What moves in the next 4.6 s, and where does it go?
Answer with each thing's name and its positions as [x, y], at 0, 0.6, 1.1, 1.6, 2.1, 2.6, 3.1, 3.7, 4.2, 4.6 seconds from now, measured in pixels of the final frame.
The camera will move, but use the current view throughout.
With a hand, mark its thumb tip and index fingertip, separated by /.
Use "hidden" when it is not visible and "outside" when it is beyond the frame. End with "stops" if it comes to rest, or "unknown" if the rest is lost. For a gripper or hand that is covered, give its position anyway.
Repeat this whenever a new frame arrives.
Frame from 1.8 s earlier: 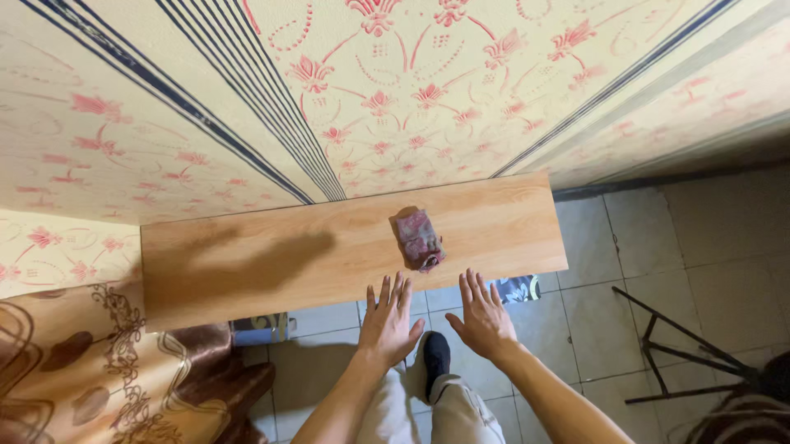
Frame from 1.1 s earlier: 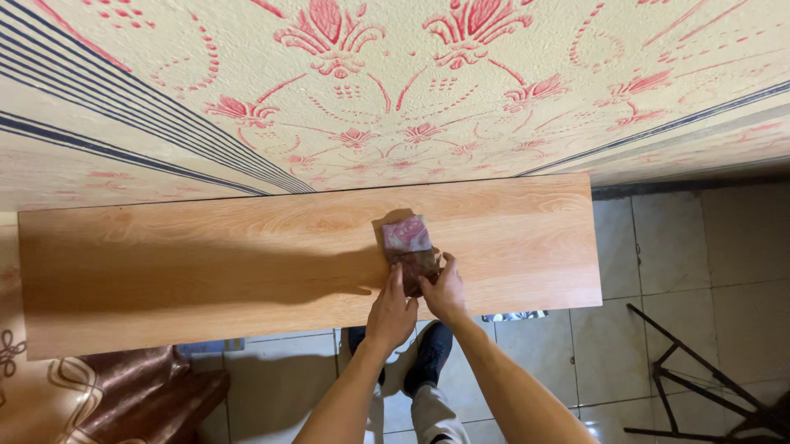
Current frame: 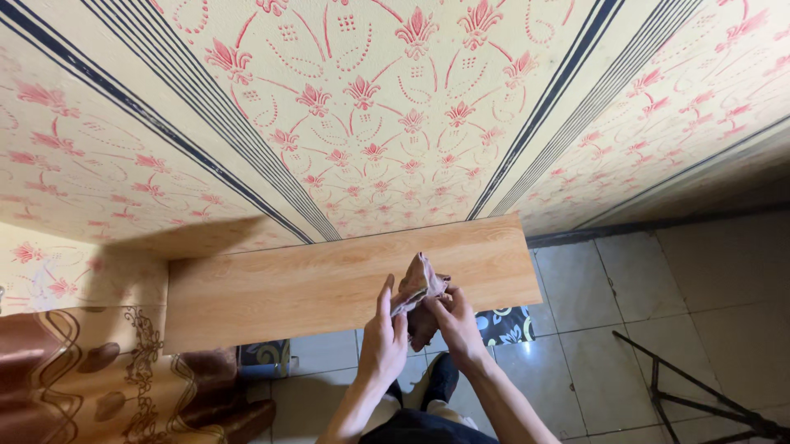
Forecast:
pink and grey-green cloth: [420, 296] [437, 285] [430, 287] [422, 278] [407, 275] [408, 300] [433, 273] [467, 248] [441, 239] [437, 231]
left hand: [402, 311]/[387, 274] [432, 290]/[412, 248] [409, 275]/[386, 247] [395, 273]/[364, 240] [371, 257]/[351, 224] [389, 278]/[387, 227] [403, 290]/[397, 263] [424, 249]/[420, 243] [412, 254]/[409, 255] [408, 265]/[404, 263]
right hand: [434, 297]/[434, 291] [447, 276]/[433, 277] [441, 277]/[431, 275] [450, 268]/[434, 272] [466, 264]/[445, 271] [410, 281]/[407, 259] [456, 260]/[457, 256] [496, 233]/[497, 230] [468, 248]/[470, 244] [462, 262]/[461, 255]

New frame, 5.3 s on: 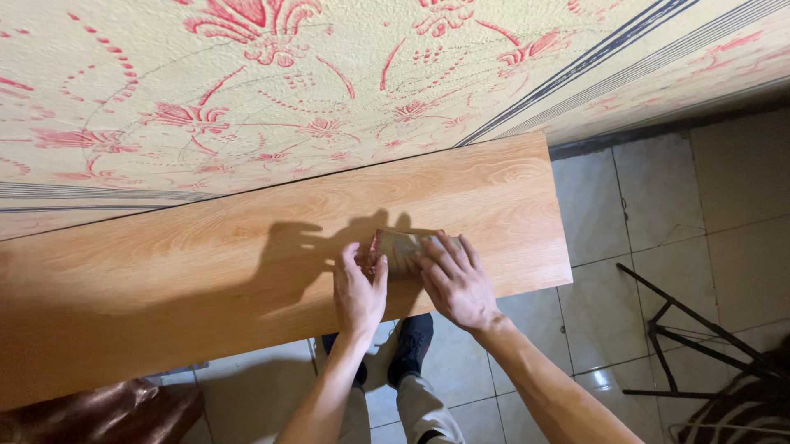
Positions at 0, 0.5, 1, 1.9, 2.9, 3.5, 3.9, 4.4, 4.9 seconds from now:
pink and grey-green cloth: [410, 253] [390, 248] [406, 243] [467, 198] [476, 196] [465, 214] [482, 187] [455, 204] [479, 204]
left hand: [382, 259]/[357, 244] [372, 259]/[348, 244] [371, 255]/[359, 242] [412, 232]/[403, 202] [407, 235]/[400, 201] [409, 232]/[403, 198] [409, 232]/[402, 200] [412, 234]/[407, 201] [412, 241]/[401, 208]
right hand: [428, 273]/[423, 250] [406, 285]/[378, 258] [426, 266]/[409, 239] [448, 215]/[453, 186] [472, 221]/[465, 191] [467, 240]/[452, 209] [478, 210]/[469, 181] [454, 232]/[441, 200] [478, 228]/[466, 201]

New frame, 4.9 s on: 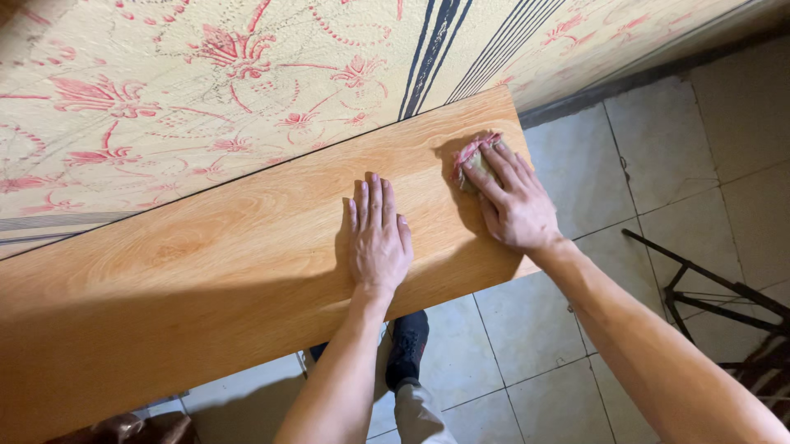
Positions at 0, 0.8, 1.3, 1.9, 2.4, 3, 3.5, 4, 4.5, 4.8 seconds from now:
pink and grey-green cloth: [483, 164] [478, 193] [469, 155] [494, 213] [466, 190] [498, 144] [454, 161] [490, 135] [446, 178] [485, 156]
left hand: [403, 217]/[385, 178] [409, 216]/[388, 177] [413, 218]/[393, 177] [413, 218]/[393, 178] [412, 218]/[393, 177] [410, 217]/[391, 176] [414, 219]/[395, 177] [414, 219]/[395, 177] [414, 219]/[396, 181] [411, 235]/[396, 196]
right hand: [483, 194]/[467, 161] [479, 221]/[461, 189] [466, 191]/[452, 152] [500, 246]/[480, 217] [469, 227]/[449, 189] [498, 175]/[482, 145] [456, 192]/[439, 157] [489, 166]/[472, 130] [450, 209]/[429, 179] [487, 184]/[467, 156]

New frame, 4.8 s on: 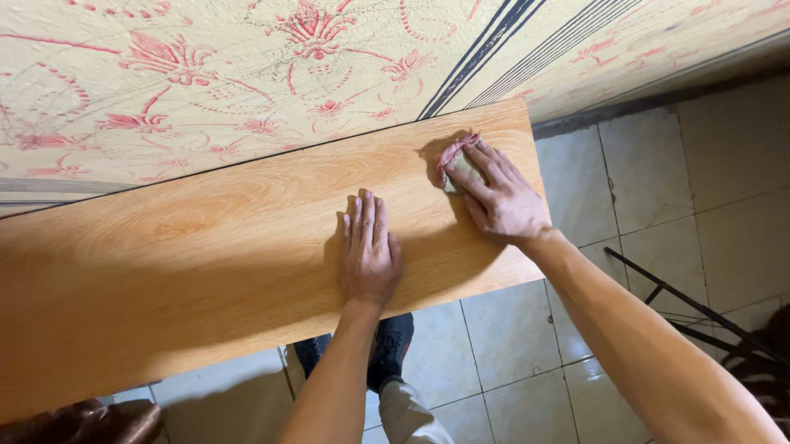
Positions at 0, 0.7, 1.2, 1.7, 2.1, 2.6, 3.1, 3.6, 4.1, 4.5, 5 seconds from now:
pink and grey-green cloth: [465, 165] [438, 223] [464, 159] [453, 230] [485, 185] [446, 183] [466, 212] [423, 151] [386, 195] [398, 156] [374, 207]
left hand: [390, 237]/[377, 198] [393, 243]/[377, 204] [394, 241]/[377, 203] [397, 242]/[380, 203] [399, 243]/[382, 202] [401, 243]/[385, 202] [405, 242]/[389, 203] [344, 239]/[322, 201] stops
right hand: [466, 192]/[449, 164] [440, 258]/[423, 225] [458, 189]/[448, 154] [454, 264]/[439, 233] [480, 215]/[469, 182] [440, 213]/[426, 180] [468, 239]/[452, 211] [424, 181]/[405, 146] [393, 225]/[370, 200] [400, 186]/[384, 158] [377, 237]/[357, 212]

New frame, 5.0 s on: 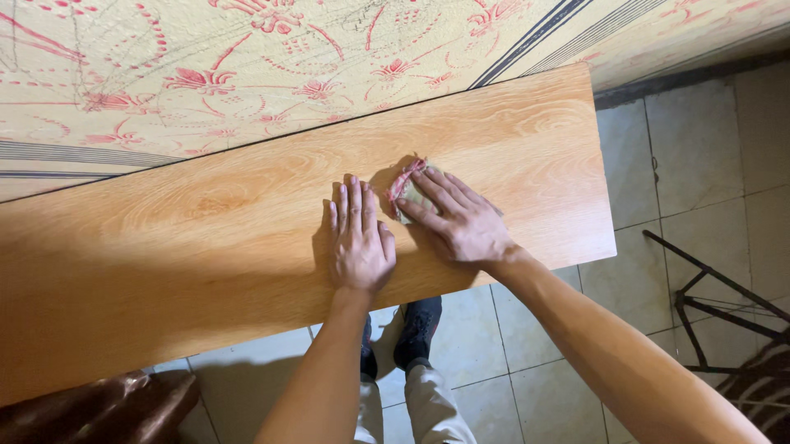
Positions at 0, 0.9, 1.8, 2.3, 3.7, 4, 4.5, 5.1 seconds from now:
pink and grey-green cloth: [418, 191] [433, 207] [440, 216] [473, 145] [410, 155] [425, 152] [395, 121] [404, 120]
left hand: [383, 224]/[365, 182] [392, 220]/[376, 182] [394, 226]/[381, 185] [392, 227]/[381, 184] [383, 223]/[364, 180] [350, 212]/[325, 167] stops
right hand: [421, 223]/[401, 196] [433, 242]/[417, 209] [438, 250]/[424, 216] [469, 179]/[460, 141] [417, 190]/[391, 152] [433, 184]/[410, 151] [399, 153]/[376, 118] [412, 150]/[387, 120]

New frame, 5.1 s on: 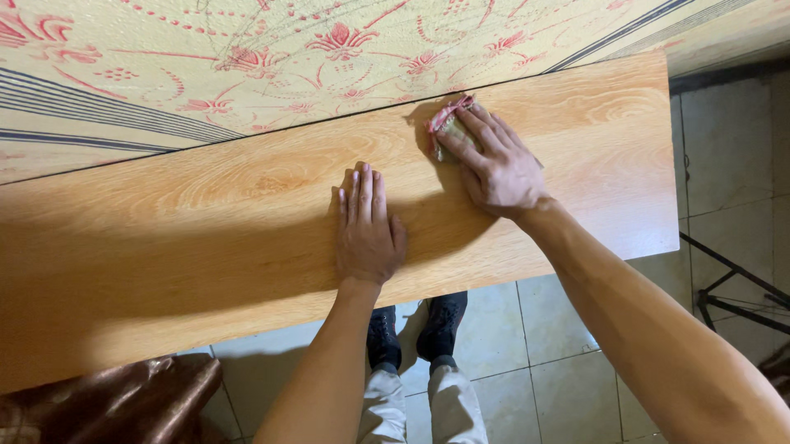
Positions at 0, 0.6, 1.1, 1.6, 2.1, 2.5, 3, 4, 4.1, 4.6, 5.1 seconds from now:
pink and grey-green cloth: [459, 130] [450, 175] [433, 165] [470, 173] [451, 221] [479, 202] [447, 218] [427, 172] [430, 180] [421, 124] [391, 163]
left hand: [394, 218]/[374, 172] [396, 218]/[376, 172] [401, 218]/[382, 173] [401, 220]/[384, 173] [404, 229]/[389, 188] [405, 232]/[390, 190] [406, 232]/[390, 189] [404, 232]/[388, 191] [395, 230]/[385, 188] [331, 215]/[314, 175] [329, 214]/[315, 173]
right hand: [464, 159]/[442, 128] [452, 207]/[431, 180] [437, 201]/[417, 167] [469, 203]/[453, 176] [448, 256]/[431, 224] [477, 234]/[459, 205] [451, 253]/[432, 221] [427, 209]/[408, 174] [433, 214]/[411, 184] [432, 155]/[404, 124] [398, 189]/[371, 164]

